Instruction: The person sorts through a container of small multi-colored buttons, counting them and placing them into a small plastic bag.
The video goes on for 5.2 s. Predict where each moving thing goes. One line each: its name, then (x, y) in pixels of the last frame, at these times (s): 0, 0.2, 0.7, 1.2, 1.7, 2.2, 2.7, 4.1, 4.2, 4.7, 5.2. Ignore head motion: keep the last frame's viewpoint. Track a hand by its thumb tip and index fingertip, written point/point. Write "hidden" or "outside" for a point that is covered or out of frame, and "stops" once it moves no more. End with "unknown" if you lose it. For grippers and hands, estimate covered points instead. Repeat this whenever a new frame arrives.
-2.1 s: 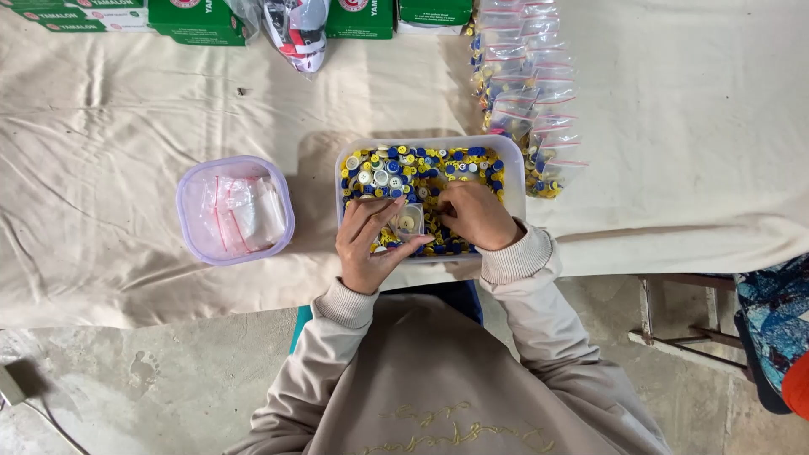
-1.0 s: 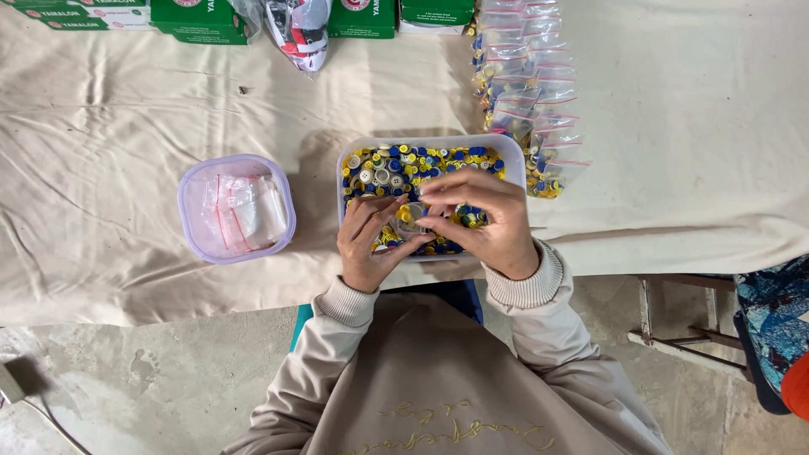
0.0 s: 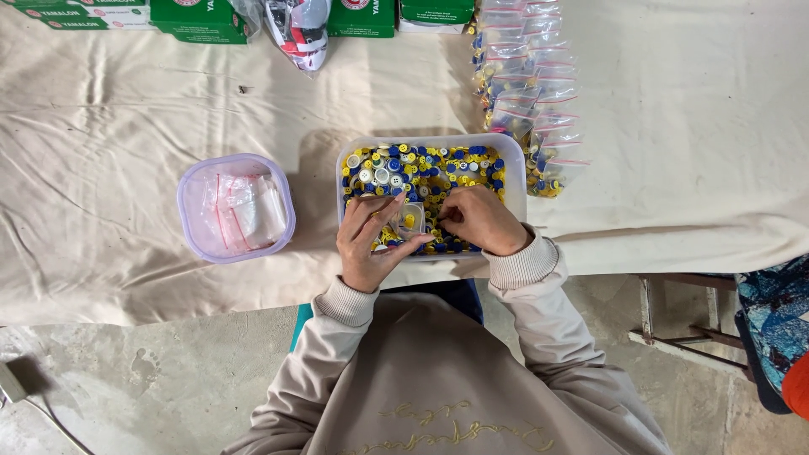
small clear zip bag of buttons: (408, 220) (407, 220) (407, 221) (407, 221) (428, 210) (438, 202) (456, 31) (462, 21) stops
small clear zip bag: hidden hidden hidden hidden hidden hidden hidden (250, 214) (249, 212) (287, 193) (397, 216)
left hand: (426, 231)/(402, 196) (426, 230)/(402, 195) (426, 229)/(402, 196) (429, 233)/(399, 190) (448, 231)/(443, 207) (460, 224)/(440, 193) (284, 229)/(274, 211) (232, 217)/(215, 216) (218, 209)/(213, 212) (277, 218)/(272, 227) (427, 250)/(403, 252)
right hand: (443, 218)/(442, 217) (444, 212)/(442, 206) (419, 218)/(417, 205) (407, 239)/(415, 225) (441, 207)/(437, 207) (447, 188)/(435, 179) (463, 8)/(463, 8) outside outside (465, 227)/(461, 220) (403, 261)/(411, 248)

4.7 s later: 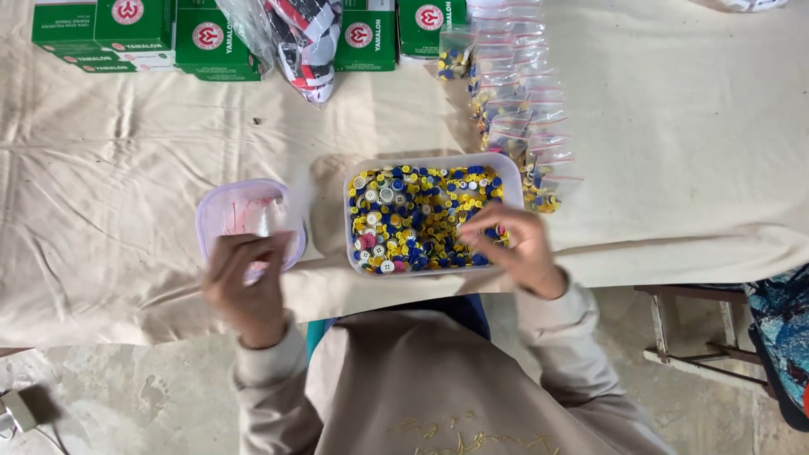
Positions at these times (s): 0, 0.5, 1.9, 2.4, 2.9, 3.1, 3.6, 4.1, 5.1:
small clear zip bag: (296, 209) (398, 227) (426, 225) (395, 235) (408, 230) (414, 233) (426, 238) (432, 238) (416, 233)
left hand: (286, 232)/(281, 240) (427, 258)/(404, 261) (413, 255)/(418, 261) (412, 245)/(408, 265) (376, 237)/(374, 220) (372, 237)/(368, 223) (437, 258)/(418, 220) (436, 245)/(435, 233) (436, 241)/(412, 209)
right hand: (463, 237)/(459, 230) (404, 269)/(411, 257) (417, 258)/(436, 248) (420, 238)/(406, 234) (426, 243)/(428, 233) (432, 246)/(438, 243) (430, 245)/(439, 227) (428, 248)/(434, 230) (463, 241)/(463, 238)

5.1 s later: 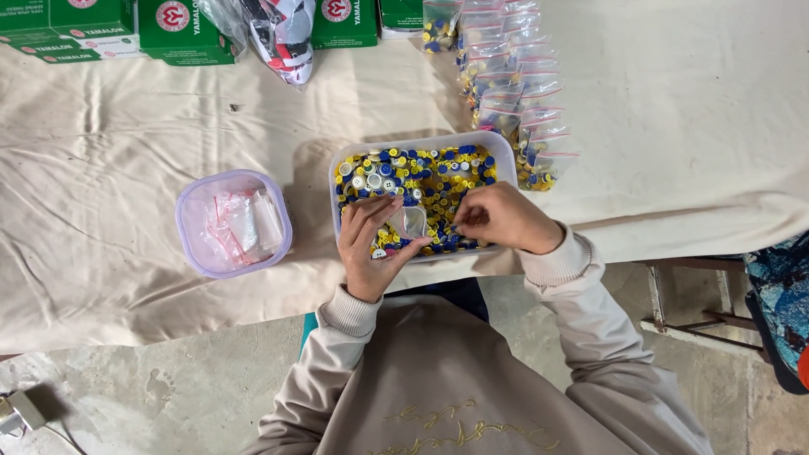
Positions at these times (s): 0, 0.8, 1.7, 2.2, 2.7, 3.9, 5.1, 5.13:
right hand: (457, 229)/(458, 226) (425, 224)/(422, 210) (420, 221)/(417, 207) (430, 235)/(429, 221) (439, 215)/(434, 211) (429, 234)/(425, 220) (424, 220)/(421, 212) (424, 220)/(420, 212)

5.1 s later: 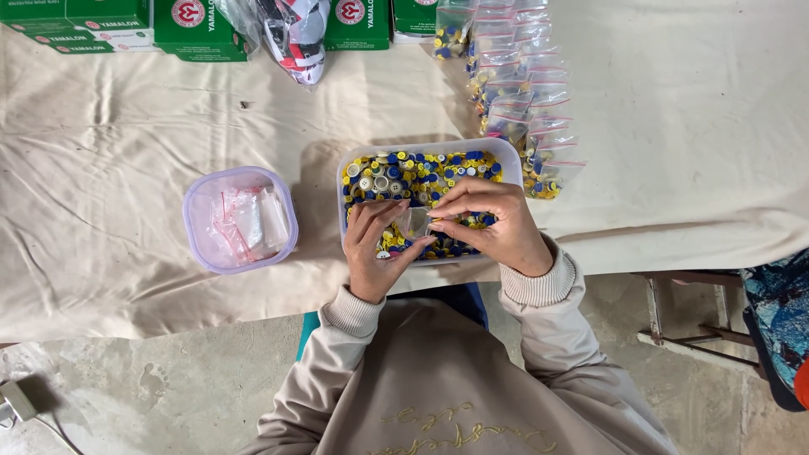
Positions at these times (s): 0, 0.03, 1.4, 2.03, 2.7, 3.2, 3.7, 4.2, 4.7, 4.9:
right hand: (432, 222)/(429, 214) (432, 221)/(428, 213) (444, 221)/(446, 223) (434, 219)/(431, 213) (437, 200)/(434, 185) (433, 238)/(434, 233) (439, 215)/(437, 208) (428, 211)/(435, 201) (424, 214)/(423, 207) (429, 214)/(424, 207)

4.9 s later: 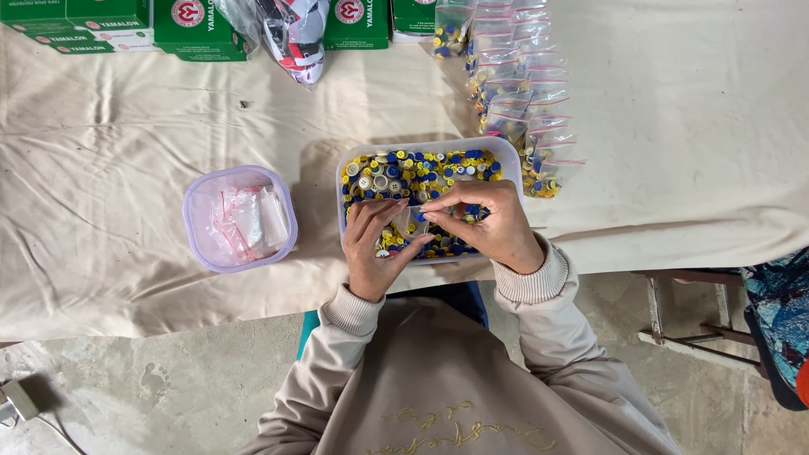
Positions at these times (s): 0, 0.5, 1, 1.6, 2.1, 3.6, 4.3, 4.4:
small yellow button: hidden hidden hidden hidden hidden (431, 214) (426, 232) (425, 232)
right hand: (428, 212)/(423, 206) (440, 187)/(433, 183) (433, 209)/(428, 205) (438, 212)/(433, 200) (419, 223)/(415, 207) (429, 219)/(424, 203) (424, 220)/(418, 211) (425, 220)/(419, 211)

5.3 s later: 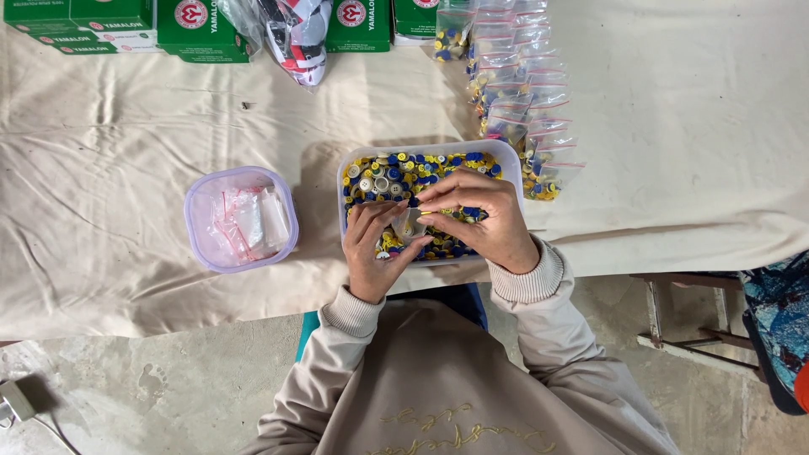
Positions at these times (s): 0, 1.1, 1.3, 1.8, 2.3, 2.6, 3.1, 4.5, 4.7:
right hand: (418, 215)/(417, 206) (429, 225)/(426, 224) (434, 225)/(430, 222) (431, 222)/(423, 210) (418, 225)/(421, 223) (419, 223)/(417, 207) (416, 227)/(415, 225) (434, 217)/(434, 215) (445, 205)/(442, 201)

